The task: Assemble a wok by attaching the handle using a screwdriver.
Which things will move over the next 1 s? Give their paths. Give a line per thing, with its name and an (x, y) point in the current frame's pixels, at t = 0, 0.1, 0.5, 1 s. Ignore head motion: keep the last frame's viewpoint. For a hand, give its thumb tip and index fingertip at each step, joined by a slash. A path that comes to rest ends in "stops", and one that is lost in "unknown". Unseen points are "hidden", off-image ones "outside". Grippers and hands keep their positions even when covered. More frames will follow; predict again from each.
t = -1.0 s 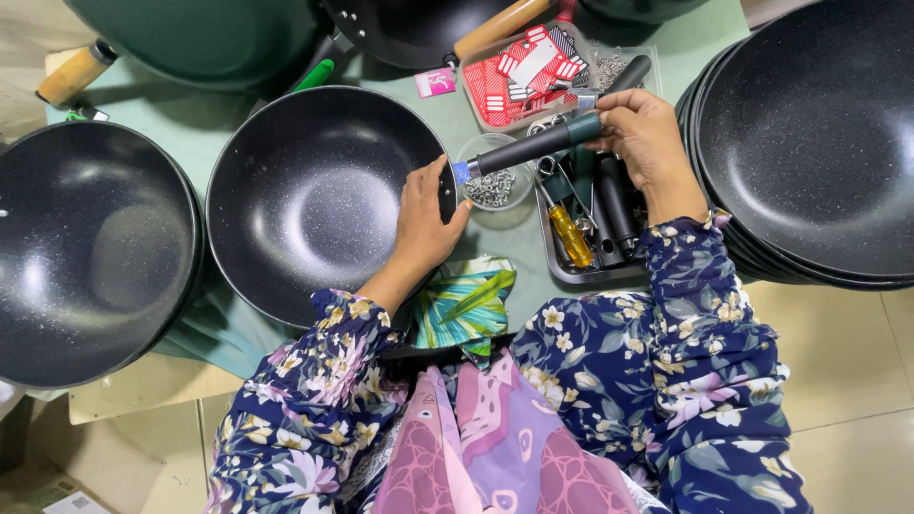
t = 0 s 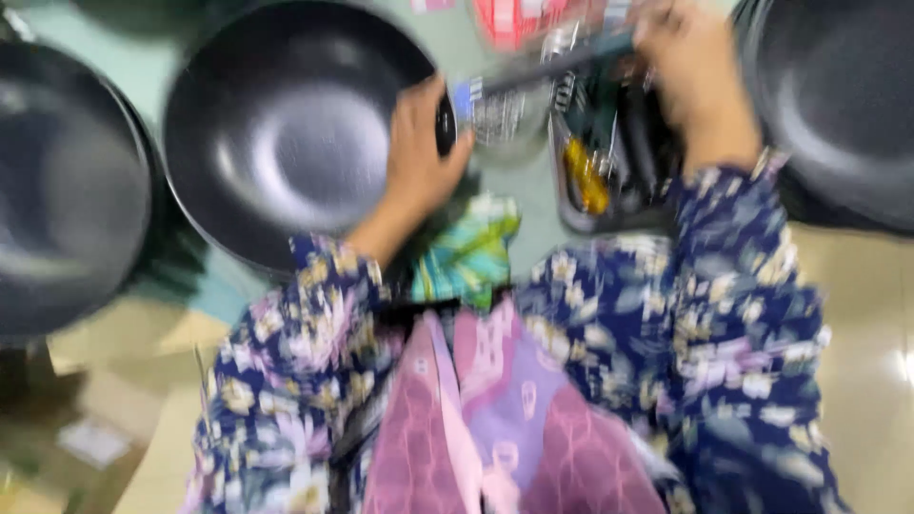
black and dark green wok handle: (550, 69) (549, 77) (547, 110) (546, 110)
left hand: (469, 140)/(442, 83) (471, 136)/(443, 75) (471, 173)/(446, 122) (471, 173)/(446, 123)

